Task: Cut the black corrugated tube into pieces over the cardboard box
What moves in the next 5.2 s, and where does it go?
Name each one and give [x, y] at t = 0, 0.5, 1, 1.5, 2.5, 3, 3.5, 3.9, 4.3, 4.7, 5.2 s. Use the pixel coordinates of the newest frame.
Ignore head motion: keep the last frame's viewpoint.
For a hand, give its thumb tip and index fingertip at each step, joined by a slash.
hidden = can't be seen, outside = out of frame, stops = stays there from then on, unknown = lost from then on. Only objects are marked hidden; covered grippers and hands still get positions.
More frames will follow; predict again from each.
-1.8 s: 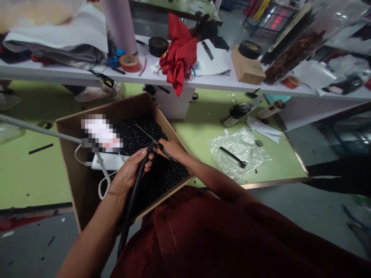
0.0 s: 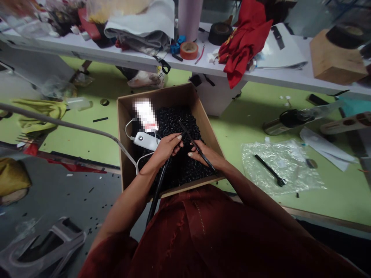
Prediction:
left hand: [183, 136]/[185, 135] [184, 137]/[186, 138] [184, 139]/[184, 142] [183, 139]/[184, 141] [176, 132]/[183, 136] [179, 135]/[179, 136] [181, 138]/[183, 136] stops
right hand: [188, 155]/[190, 145] [191, 151]/[191, 147] [195, 153]/[193, 151] [195, 152]/[194, 152] [193, 151]/[192, 146] [192, 153]/[192, 148] [191, 153]/[191, 149] [190, 153]/[189, 149] [190, 153]/[188, 149] [191, 152]/[190, 151] [194, 153]/[192, 152]

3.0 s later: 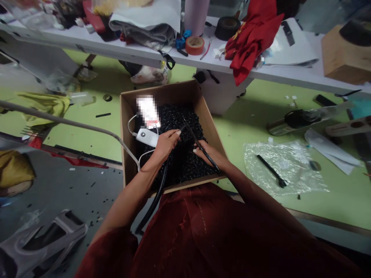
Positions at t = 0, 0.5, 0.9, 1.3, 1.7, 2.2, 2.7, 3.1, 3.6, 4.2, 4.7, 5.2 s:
left hand: [181, 132]/[182, 133] [183, 135]/[185, 134] [183, 135]/[185, 133] [182, 135]/[185, 133] [184, 135]/[186, 134] [183, 136]/[185, 134] [182, 136]/[184, 140] [182, 131]/[184, 139] [185, 135]/[183, 134] [186, 135]/[187, 133] [188, 137]/[190, 136] [186, 136]/[188, 136]

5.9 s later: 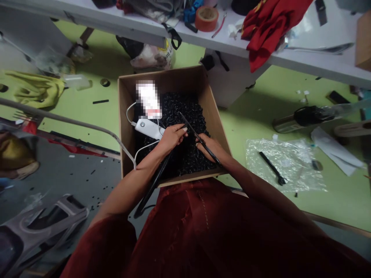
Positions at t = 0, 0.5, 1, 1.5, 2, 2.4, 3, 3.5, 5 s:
right hand: [198, 144]/[195, 142] [199, 143]/[197, 142] [197, 143]/[196, 137] [196, 145]/[197, 135] [195, 145]/[197, 134] [198, 143]/[196, 139] [200, 146]/[198, 144] [199, 141]/[198, 141] [195, 145]/[194, 143]

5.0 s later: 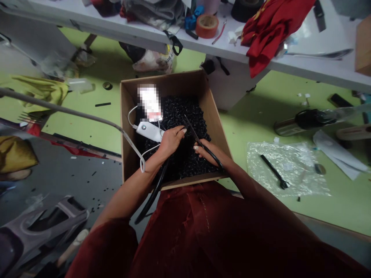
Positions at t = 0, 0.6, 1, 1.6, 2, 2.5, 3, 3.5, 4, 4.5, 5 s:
black corrugated tube: [162, 177] [162, 176] [162, 177] [161, 177] [160, 176] [161, 169] [162, 166] [162, 168] [162, 169] stops
large black-handled scissors: [198, 140] [199, 140] [198, 140] [199, 144] [204, 139] [206, 137] [204, 137] [202, 139] stops
left hand: [185, 130]/[188, 131] [187, 131]/[189, 138] [187, 132]/[188, 138] [186, 135]/[184, 143] [189, 137]/[190, 136] [188, 134]/[191, 129] [187, 127]/[187, 130] [189, 129]/[190, 130] [189, 130]/[191, 129] [190, 132]/[189, 135] [189, 132]/[186, 137]
right hand: [195, 148]/[195, 147] [195, 146]/[195, 146] [196, 147]/[198, 150] [197, 150]/[198, 151] [200, 144]/[201, 146] [201, 142]/[200, 141] [199, 143]/[199, 139] [195, 146]/[197, 139] [195, 147]/[197, 140] [197, 146]/[198, 145] [198, 146]/[199, 147]

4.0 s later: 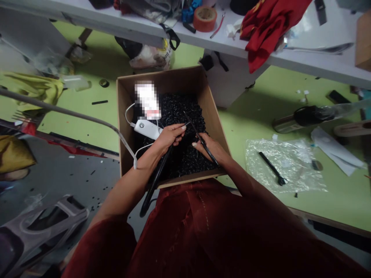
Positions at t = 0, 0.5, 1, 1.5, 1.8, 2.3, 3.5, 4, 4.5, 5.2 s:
left hand: [188, 127]/[189, 127] [189, 130]/[187, 133] [188, 130]/[185, 134] [183, 133]/[184, 129] [183, 131]/[183, 127] [179, 126]/[181, 127] [181, 126]/[182, 121] [185, 129]/[187, 127] [185, 131]/[185, 135] [183, 128]/[183, 131]
right hand: [193, 144]/[195, 138] [196, 143]/[196, 142] [196, 144]/[198, 145] [198, 138]/[199, 141] [198, 139]/[199, 141] [199, 140]/[201, 140] [189, 146]/[193, 135] [193, 143]/[194, 137] [196, 145]/[196, 144] [196, 142]/[196, 139]

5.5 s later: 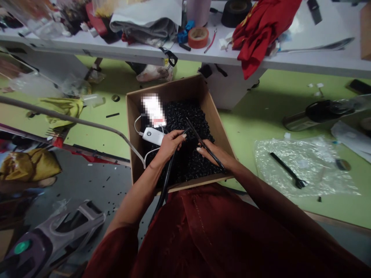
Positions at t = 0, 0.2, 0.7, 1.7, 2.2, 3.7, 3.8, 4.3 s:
black corrugated tube: [168, 175] [168, 175] [168, 176] [169, 177] [169, 177] [174, 178] [174, 176] [165, 170]
large black-handled scissors: [203, 143] [201, 144] [200, 143] [198, 143] [198, 143] [207, 124] [206, 124] [204, 138]
left hand: [186, 135]/[186, 134] [186, 136]/[187, 133] [187, 137]/[188, 134] [187, 137]/[187, 136] [187, 138]/[188, 138] [198, 143]/[203, 149] [197, 142]/[201, 145] [182, 132]/[184, 127]
right hand: [199, 150]/[198, 146] [198, 151]/[197, 148] [197, 152]/[196, 148] [199, 150]/[200, 151] [200, 150]/[201, 149] [200, 137]/[200, 130] [200, 135]/[201, 128] [199, 148]/[200, 141]

